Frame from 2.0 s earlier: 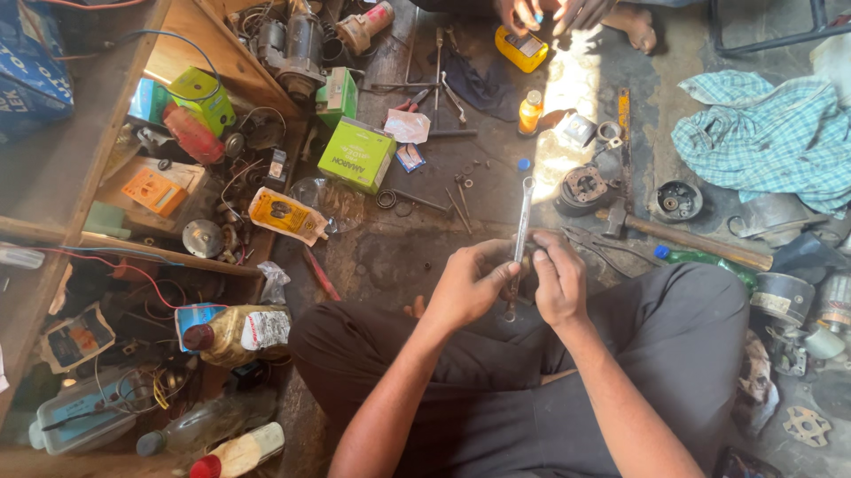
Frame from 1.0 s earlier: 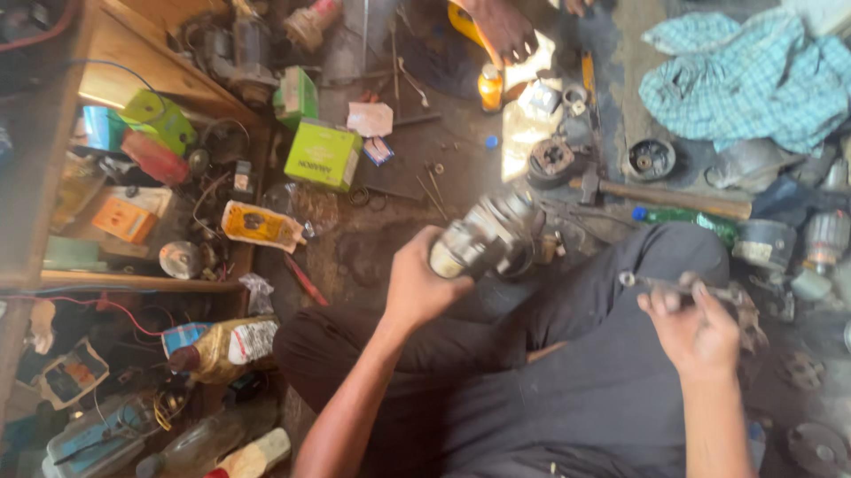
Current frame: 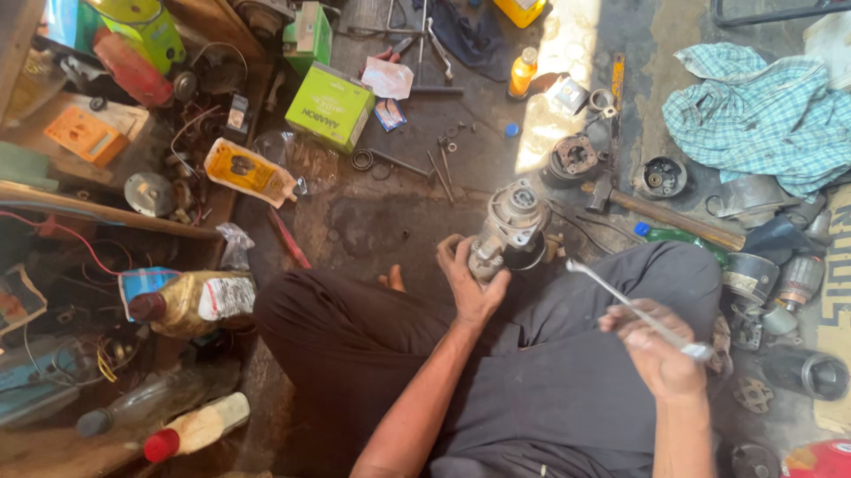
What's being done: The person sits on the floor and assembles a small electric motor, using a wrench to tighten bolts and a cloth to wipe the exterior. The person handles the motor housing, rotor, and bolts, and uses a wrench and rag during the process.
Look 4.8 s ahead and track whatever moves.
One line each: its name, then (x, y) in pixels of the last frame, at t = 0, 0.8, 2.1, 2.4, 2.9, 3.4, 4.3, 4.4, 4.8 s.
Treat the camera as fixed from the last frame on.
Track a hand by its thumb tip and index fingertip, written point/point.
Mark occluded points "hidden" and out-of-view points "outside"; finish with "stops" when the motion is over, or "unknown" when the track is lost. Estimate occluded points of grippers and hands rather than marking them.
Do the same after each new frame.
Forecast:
silver ring wrench: (636, 309) (567, 276) (538, 264) (526, 272) (523, 278) (521, 262) (540, 300) (548, 292) (559, 274)
metal starter motor assembly: (509, 228) (513, 227) (517, 224) (524, 221) (531, 224) (542, 226) stops
left hand: (504, 270)/(479, 240) (510, 266)/(483, 249) (520, 248)/(490, 218) (523, 245)/(495, 211) (537, 259)/(497, 203) (549, 259)/(502, 199) (547, 257)/(506, 209) (546, 259)/(506, 211) (540, 257)/(506, 212)
right hand: (640, 339)/(626, 311) (566, 273)/(552, 265) (527, 258)/(545, 282) (522, 263)/(528, 286) (516, 281)/(525, 291) (508, 266)/(516, 273) (537, 265)/(542, 306) (539, 261)/(551, 300) (542, 253)/(568, 285)

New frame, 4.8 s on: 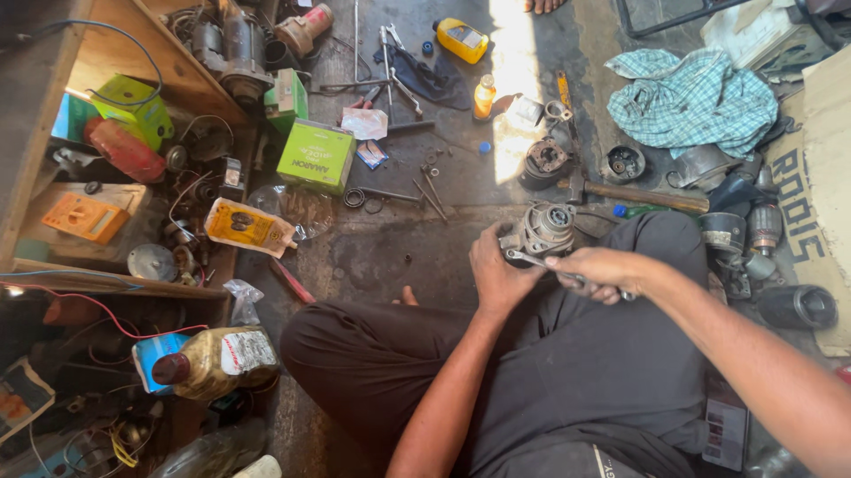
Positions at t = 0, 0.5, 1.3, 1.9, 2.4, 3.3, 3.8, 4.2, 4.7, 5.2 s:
silver ring wrench: (568, 272) (550, 264) (525, 264) (523, 265) (537, 260) (550, 197) (532, 174) (627, 208) (615, 292) (618, 291)
metal starter motor assembly: (541, 234) (542, 231) (546, 228) (551, 230) (544, 223) (513, 246) (534, 253) (551, 246) (558, 242) (560, 245)
left hand: (547, 258)/(506, 222) (544, 246)/(508, 215) (562, 257)/(503, 213) (561, 258)/(508, 211) (531, 251)/(504, 214) (541, 247)/(502, 228) (575, 286)/(534, 258) (544, 304)/(548, 243) (555, 274)/(569, 221) (558, 277)/(569, 219)
right hand: (547, 256)/(579, 280) (541, 252)/(569, 277) (523, 256)/(524, 275) (515, 261)/(516, 266) (544, 261)/(540, 267) (535, 206)/(530, 210) (516, 191)/(520, 200) (632, 219)/(625, 233) (617, 291)/(617, 293) (617, 290)/(622, 293)

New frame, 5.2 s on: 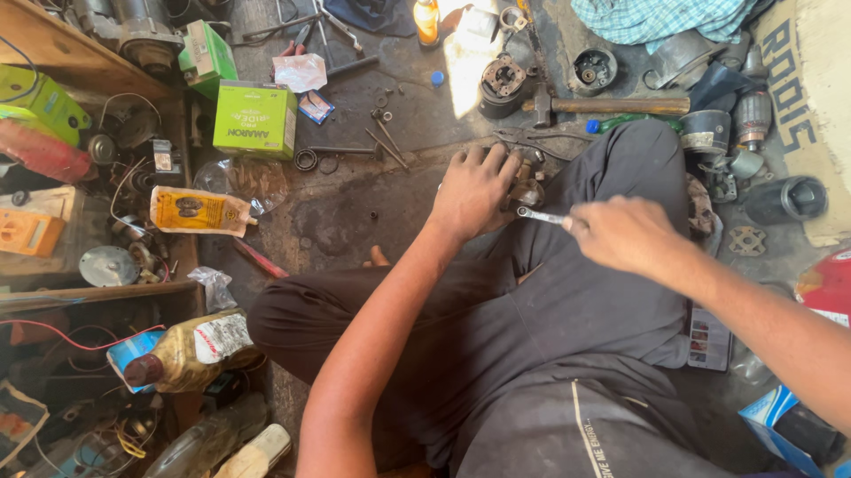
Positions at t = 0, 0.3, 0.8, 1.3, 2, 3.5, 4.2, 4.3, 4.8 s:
silver ring wrench: (572, 223) (571, 217) (564, 237) (557, 247) (547, 247) (585, 157) (568, 120) (564, 108) (547, 107)
metal starter motor assembly: (508, 183) (509, 183) (509, 182) (513, 181) (489, 183) (509, 156) (512, 168) (513, 166) (512, 159)
left hand: (511, 216)/(514, 153) (513, 222)/(510, 163) (499, 224)/(505, 149) (511, 201)/(517, 150) (551, 195)/(527, 206) (483, 179)/(503, 136) (486, 177)/(523, 133) (486, 181)/(521, 134) (494, 179)/(517, 131)
right hand: (570, 223)/(578, 224) (570, 218)/(584, 223) (555, 229)/(566, 253) (547, 242)/(551, 262) (553, 248)/(550, 266) (585, 160)/(585, 159) (588, 113)/(572, 108) (586, 96)/(578, 95) (567, 100)/(549, 97)

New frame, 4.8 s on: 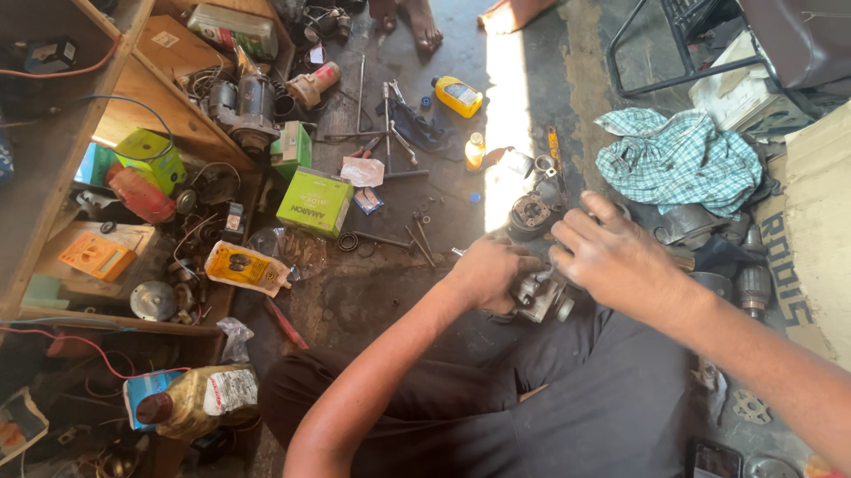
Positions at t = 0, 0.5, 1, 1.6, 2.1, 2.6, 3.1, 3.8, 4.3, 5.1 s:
silver ring wrench: (565, 259) (564, 254) (561, 265) (569, 242) (575, 237) (577, 261) (602, 242) (590, 244) (604, 240) hidden
metal starter motor assembly: (532, 289) (529, 290) (531, 297) (522, 301) (524, 306) (527, 306) (531, 308) (523, 312) (528, 318) (523, 297)
left hand: (513, 304)/(539, 266) (549, 287)/(532, 271) (549, 293)/(537, 283) (549, 289)/(540, 276) (558, 292)/(548, 280) (534, 346)/(539, 274) (509, 338)/(541, 275) (514, 332)/(534, 280) (524, 357)/(536, 285) (399, 295)/(402, 286)
right hand: (583, 258)/(568, 251) (570, 259)/(566, 242) (559, 267)/(561, 234) (541, 200)/(578, 199) (528, 183)/(566, 196) (553, 260)/(591, 239) (573, 277)/(597, 257) (554, 281)/(588, 256) (584, 270)/(615, 239) (496, 302)/(501, 258)

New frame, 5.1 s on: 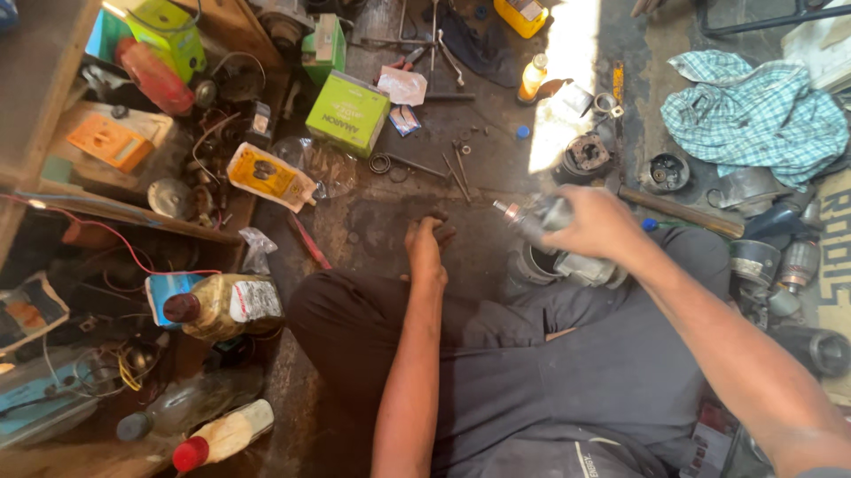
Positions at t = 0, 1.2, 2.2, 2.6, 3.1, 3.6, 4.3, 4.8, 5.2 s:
metal starter motor assembly: (565, 242) (551, 266) (520, 225) (527, 229) stops
teal checked cloth: (755, 114) (755, 114) (755, 114) (785, 119) (712, 141) (692, 136) (695, 140) (692, 139) (702, 131)
black cylindrical motor housing: (537, 263) (582, 287) hidden hidden hidden hidden hidden hidden hidden
left hand: (433, 224)/(437, 215) (545, 293)/(529, 224) (507, 253)/(499, 200) (438, 264)/(427, 238) (439, 270)/(430, 248) (435, 275)/(423, 253) stops
right hand: (543, 243)/(553, 198) (570, 303)/(599, 254) (589, 245)/(581, 237) (730, 153)/(736, 149) (596, 168)/(594, 146) (576, 182)/(574, 166) (613, 164)/(619, 157) (583, 181)/(579, 174) (628, 162)/(649, 143)

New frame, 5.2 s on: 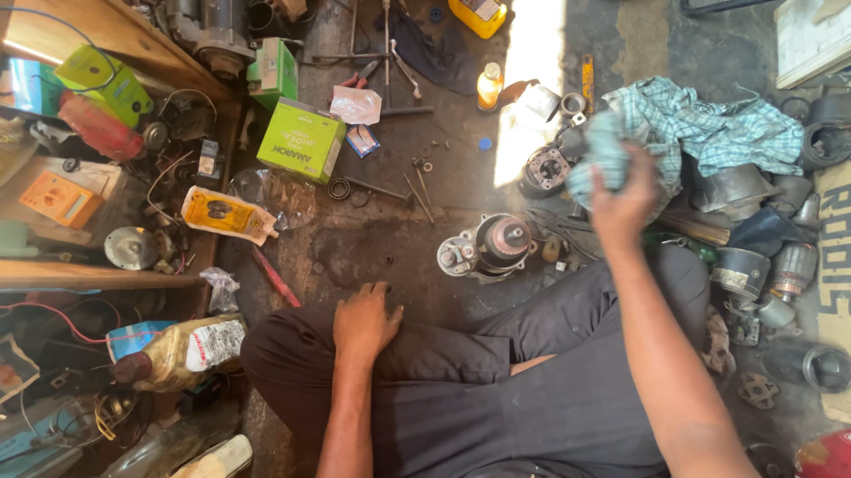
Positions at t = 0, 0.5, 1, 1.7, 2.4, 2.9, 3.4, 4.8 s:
metal starter motor assembly: (489, 248) (489, 248) (489, 248) (489, 248) (508, 242) (512, 239) (502, 236) (484, 243)
teal checked cloth: (658, 139) (662, 141) (700, 129) (647, 201) (495, 221) (488, 228) (519, 225) (744, 167)
left hand: (398, 308)/(384, 287) (400, 308)/(386, 286) (394, 294)/(382, 287) (459, 282)/(438, 210) (489, 259)/(486, 232) (491, 255)/(486, 237) (492, 247)/(492, 216) (453, 286)/(450, 230)
right hand: (587, 173)/(607, 152) (621, 170)/(636, 167) (684, 165)/(724, 138) (713, 208)/(738, 196) (508, 237)/(511, 223) (511, 246)/(509, 220) (528, 231)/(529, 226) (758, 207)/(820, 192)

